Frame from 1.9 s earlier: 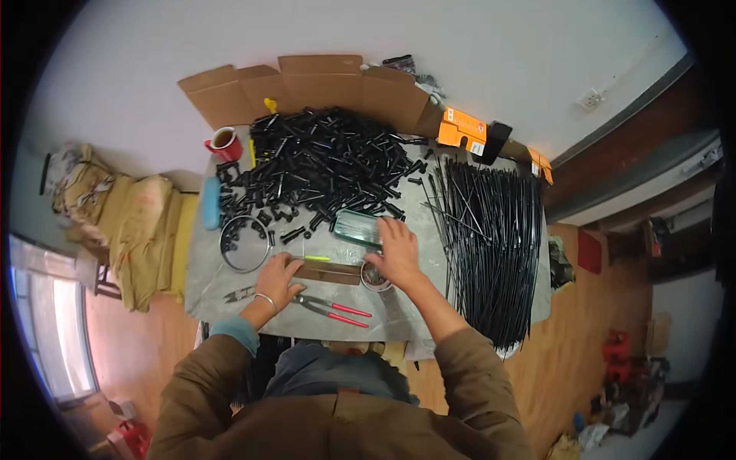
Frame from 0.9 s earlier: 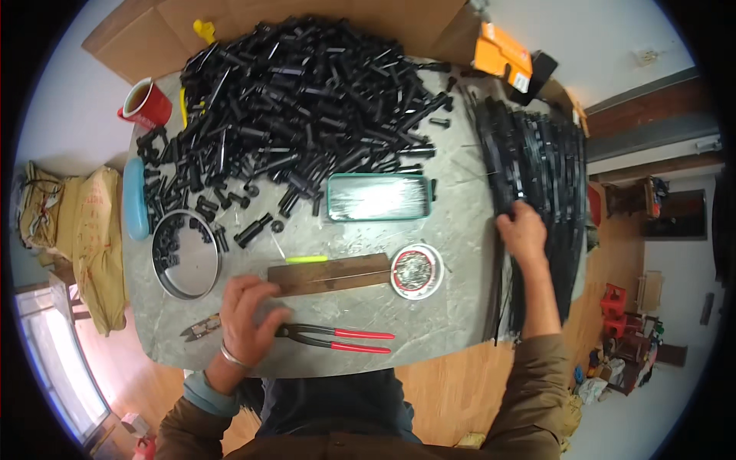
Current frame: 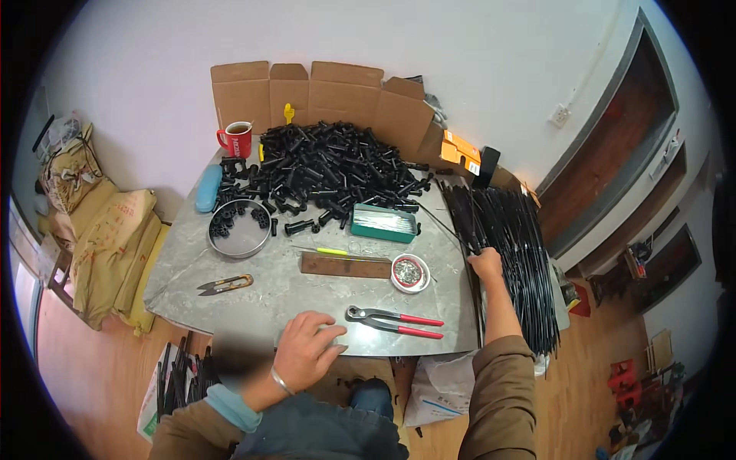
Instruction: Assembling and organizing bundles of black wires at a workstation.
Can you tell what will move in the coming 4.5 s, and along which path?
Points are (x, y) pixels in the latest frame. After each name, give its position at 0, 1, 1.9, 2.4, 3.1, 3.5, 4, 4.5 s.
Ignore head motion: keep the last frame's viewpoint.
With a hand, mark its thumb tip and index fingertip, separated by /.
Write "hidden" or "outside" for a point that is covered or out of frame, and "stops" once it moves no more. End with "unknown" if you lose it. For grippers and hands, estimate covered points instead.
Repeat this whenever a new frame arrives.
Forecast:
bundle of long black wire ribs: (474, 244) (339, 247) (344, 221) (366, 213) (362, 212) (347, 200) (382, 237) (349, 268)
left hand: (340, 350)/(343, 333) (360, 135)/(393, 189) (357, 166)/(375, 171) (384, 200)/(391, 200) (390, 201)/(392, 212) (385, 178)/(379, 203) (396, 205)/(405, 208) (362, 217)/(383, 225)
right hand: (472, 259)/(480, 259) (331, 332)/(332, 331) (400, 286)/(387, 290) (474, 268)/(480, 271) (503, 257)/(507, 262) (510, 236)/(506, 245) (403, 280)/(395, 292) (362, 344)/(342, 331)

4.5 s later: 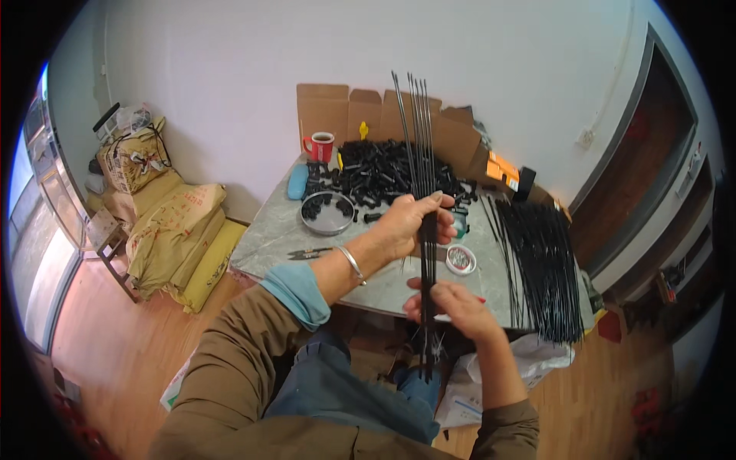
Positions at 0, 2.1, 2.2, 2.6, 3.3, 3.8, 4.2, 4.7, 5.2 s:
bundle of long black wire ribs: (427, 230) (416, 297) (412, 286) (416, 280) (417, 293) (423, 282) (419, 283) (416, 281) (411, 279)
left hand: (439, 193)/(450, 203) (416, 319)/(424, 321) (419, 315)/(426, 318) (416, 310)/(403, 266) (411, 329)/(430, 284) (441, 271)/(454, 257) (442, 266)/(451, 262) (443, 260)/(456, 248) (442, 250)/(450, 235)
right hand: (430, 288)/(414, 284) (441, 258)/(434, 237) (443, 242)/(428, 226) (429, 254)/(421, 255) (417, 283)/(408, 283) (420, 282)/(416, 272) (419, 313)/(421, 304) (414, 302)/(411, 299) (410, 298)/(408, 293)

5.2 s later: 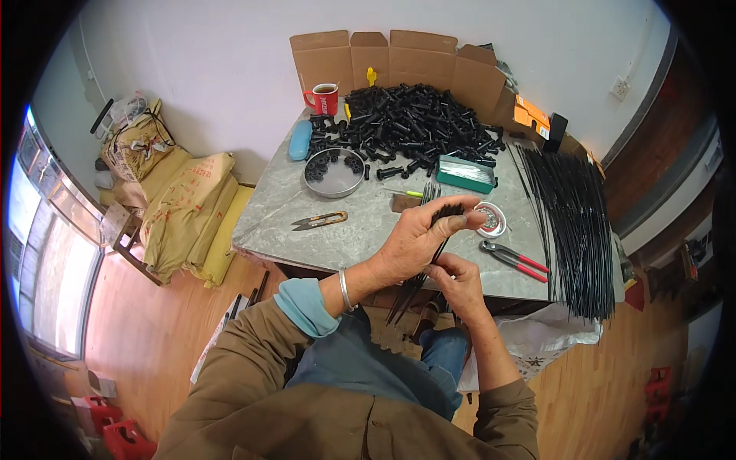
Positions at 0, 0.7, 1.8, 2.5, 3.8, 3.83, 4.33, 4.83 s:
short thin silver wire: hidden hidden hidden (458, 157) (478, 227) (478, 227) (475, 226) (465, 226)
left hand: (463, 221)/(473, 199) (456, 228)/(464, 225) (456, 233)/(465, 232) (454, 236)/(463, 233) (459, 231)/(469, 227) (459, 231)/(470, 227) (458, 233)/(469, 228) (462, 249)/(471, 231)
right hand: (428, 270)/(426, 264) (446, 254)/(441, 246) (476, 142)/(476, 141) (457, 154)/(458, 152) (482, 238)/(477, 224) (483, 238)/(477, 223) (488, 236)/(477, 224) (479, 233)/(476, 223)

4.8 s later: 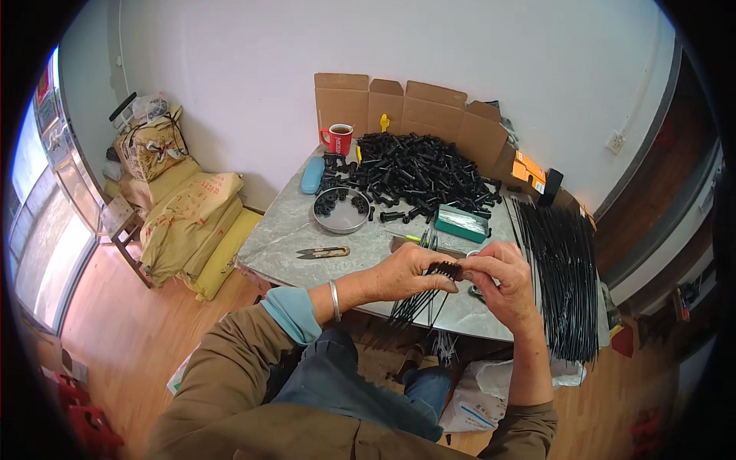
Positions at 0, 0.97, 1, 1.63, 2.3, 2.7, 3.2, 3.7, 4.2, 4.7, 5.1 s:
bundle of long black wire ribs: (423, 292) (421, 286) (421, 285) (431, 292) (424, 311) (411, 329) (407, 326) (406, 324) (404, 322) (406, 314) (404, 314)
short thin silver wire: (457, 266) (443, 257) (443, 256) (440, 256) (465, 267) (463, 344) (463, 349) (453, 301) (437, 292) (440, 294) (435, 304)
left hand: (453, 286)/(462, 272) (447, 294)/(450, 272) (447, 294)/(450, 272) (433, 319)/(444, 287) (416, 339)/(425, 296) (407, 351)/(417, 308) (406, 351)/(417, 301) (403, 345)/(419, 297) stops
right hand: (468, 273)/(467, 264) (453, 259)/(457, 256) (453, 259)/(458, 256) (442, 260)/(446, 256) (443, 257)/(443, 250) (441, 264)/(434, 256) (430, 246)/(425, 241) (429, 239)/(428, 238) (418, 243)/(418, 238) (428, 235)/(427, 228) (465, 221)/(468, 218)

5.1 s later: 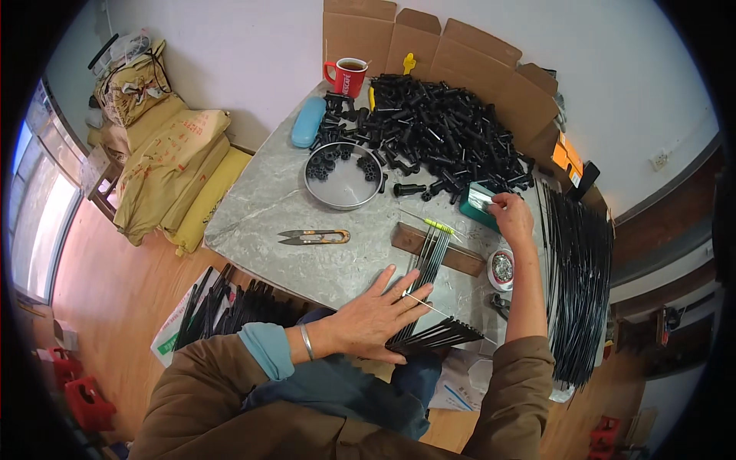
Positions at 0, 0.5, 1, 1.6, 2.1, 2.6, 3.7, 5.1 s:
short thin silver wire: (451, 319) (448, 323) (427, 322) (422, 320) (418, 318) (433, 315) (453, 313) (440, 335)
short thin silver wire: (488, 201) (485, 200) (455, 235) (449, 237) (449, 235) (445, 233) (454, 238) (450, 243)
right hand: (494, 205)/(498, 202) (490, 206)/(493, 205) (468, 237)/(467, 233) (458, 243)/(456, 241) (458, 237)/(459, 234) (454, 237)/(453, 232) (469, 242)/(468, 240) (481, 254)/(475, 247)

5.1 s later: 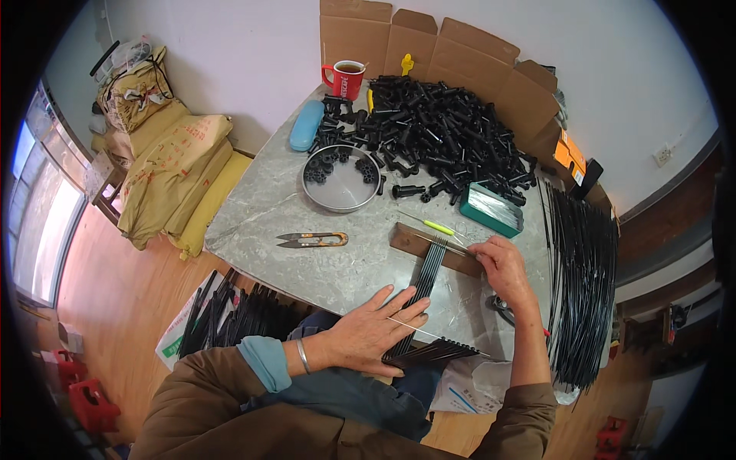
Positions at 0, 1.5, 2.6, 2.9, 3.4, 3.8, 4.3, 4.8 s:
bundle of long black wire ribs: (409, 336) hidden (413, 337) (419, 316) (337, 352) (343, 425) (491, 321) (369, 353)
short thin silver wire: (439, 338) hidden (449, 329) (428, 297) hidden hidden hidden hidden
right hand: (482, 256)/(475, 249) (480, 256)/(473, 250) (464, 239)/(460, 224) (425, 295)/(414, 271) (361, 399)/(353, 397) (371, 430)/(367, 425) (373, 377)/(370, 348) (343, 420)/(337, 414)

